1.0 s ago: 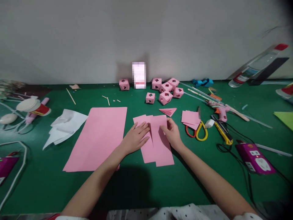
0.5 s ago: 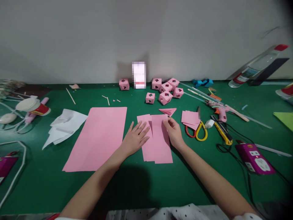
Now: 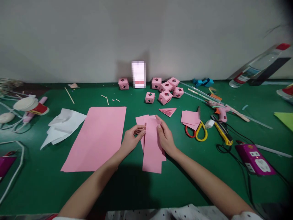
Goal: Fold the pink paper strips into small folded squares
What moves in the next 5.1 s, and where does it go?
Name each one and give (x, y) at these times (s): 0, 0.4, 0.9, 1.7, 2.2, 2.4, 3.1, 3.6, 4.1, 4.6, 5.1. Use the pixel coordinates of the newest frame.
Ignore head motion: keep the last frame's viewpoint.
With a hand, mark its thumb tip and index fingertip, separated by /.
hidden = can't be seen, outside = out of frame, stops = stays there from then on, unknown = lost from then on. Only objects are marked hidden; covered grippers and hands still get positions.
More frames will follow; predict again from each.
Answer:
pink paper strip: (153, 144) (152, 147) (147, 146) (146, 146) (146, 147) (145, 147) stops
left hand: (146, 131)/(146, 128) (145, 131)/(145, 128) (145, 131)/(144, 127) (148, 133)/(145, 126) (147, 133)/(144, 125) (146, 132)/(143, 125) (147, 134)/(146, 129) (148, 134)/(146, 131) (149, 134)/(148, 135) stops
right hand: (159, 125)/(156, 117) (150, 134)/(147, 120) (149, 136)/(147, 119) (148, 137)/(145, 121) (149, 132)/(149, 126) (150, 131)/(150, 129) (150, 129)/(155, 133) (151, 127)/(154, 131) (153, 126)/(153, 129) (155, 124)/(152, 125) (156, 124)/(153, 125)

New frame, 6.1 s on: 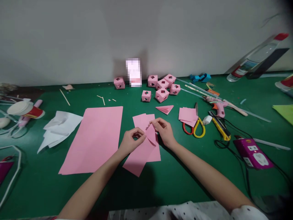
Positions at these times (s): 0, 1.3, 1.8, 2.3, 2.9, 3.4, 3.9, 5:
right hand: (152, 122)/(151, 126) (149, 126)/(150, 129) (149, 126)/(151, 130) (148, 125)/(150, 129) (148, 125)/(150, 129) (148, 126)/(149, 129) (149, 125)/(150, 127) (150, 123)/(151, 129)

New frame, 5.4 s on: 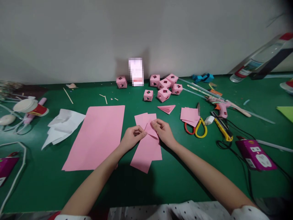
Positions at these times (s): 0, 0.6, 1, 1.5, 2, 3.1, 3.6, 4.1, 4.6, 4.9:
pink paper strip: (146, 147) (143, 144) (141, 142) (138, 139) (139, 142) (147, 154) (145, 146) (147, 153) (156, 152) (153, 148)
left hand: (147, 133)/(143, 136) (145, 130)/(141, 133) (142, 128)/(140, 131) (140, 126)/(138, 128) (140, 127)/(138, 128) (147, 131)/(147, 132) (138, 124)/(137, 126) (146, 131)/(145, 134) (141, 127)/(139, 130) (137, 124)/(136, 128)
right hand: (152, 122)/(153, 129) (150, 125)/(152, 131) (149, 127)/(151, 131) (148, 131)/(150, 134) (150, 132)/(153, 135) (147, 135)/(149, 138) (151, 129)/(152, 132) (146, 134)/(148, 137) (149, 133)/(152, 135) (151, 131)/(154, 133)

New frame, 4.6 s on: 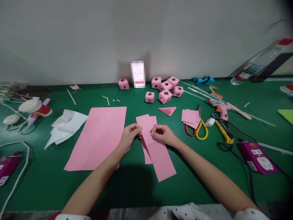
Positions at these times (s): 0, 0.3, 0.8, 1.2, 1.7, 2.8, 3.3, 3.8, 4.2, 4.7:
pink paper strip: (157, 153) (155, 149) (150, 145) (149, 141) (150, 145) (149, 143) (148, 142) (144, 139) (146, 139) (148, 138)
left hand: (142, 128)/(140, 132) (139, 126)/(137, 130) (134, 122)/(132, 127) (140, 125)/(140, 123) (142, 128)/(143, 123) (146, 133)/(144, 127) (145, 132)/(145, 129) (144, 131)/(142, 122) (144, 131)/(143, 124) (143, 129)/(143, 131)
right hand: (151, 134)/(153, 136) (153, 132)/(156, 134) (154, 130)/(157, 133) (152, 128)/(154, 131) (149, 135)/(147, 129) (151, 132)/(149, 128) (151, 129)/(150, 130) (153, 126)/(153, 128) (153, 126)/(152, 127) (154, 124)/(154, 126)

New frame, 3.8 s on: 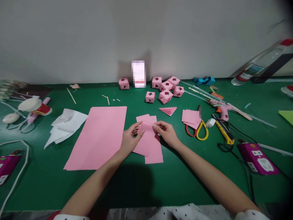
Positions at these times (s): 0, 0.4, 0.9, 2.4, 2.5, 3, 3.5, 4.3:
pink paper strip: (145, 139) (146, 139) (148, 138) (155, 138) (155, 139) (156, 139) (156, 140) (157, 142)
left hand: (144, 131)/(142, 122) (144, 131)/(144, 124) (143, 129)/(144, 131) (147, 136)/(145, 139) stops
right hand: (154, 126)/(153, 128) (154, 126)/(153, 127) (155, 124)/(154, 126) (158, 124)/(154, 123) (158, 124)/(154, 124) (161, 120)/(155, 125) (157, 124)/(154, 125) (154, 127)/(153, 128)

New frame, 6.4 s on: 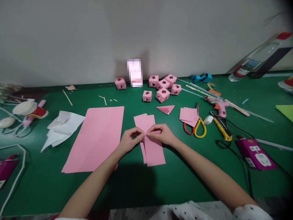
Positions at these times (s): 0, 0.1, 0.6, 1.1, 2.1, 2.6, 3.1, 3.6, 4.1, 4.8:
pink paper strip: (154, 147) (154, 147) (155, 149) (153, 148) (153, 149) (148, 152) (148, 150) (153, 152) (156, 148) (150, 153)
right hand: (147, 135)/(147, 135) (148, 135)/(147, 135) (148, 136)/(147, 136) (148, 135)/(147, 135) (154, 129)/(154, 130) (153, 136)/(152, 137) (149, 135)/(149, 135) (149, 135)/(150, 137) (153, 132)/(155, 133) (148, 134)/(151, 135)

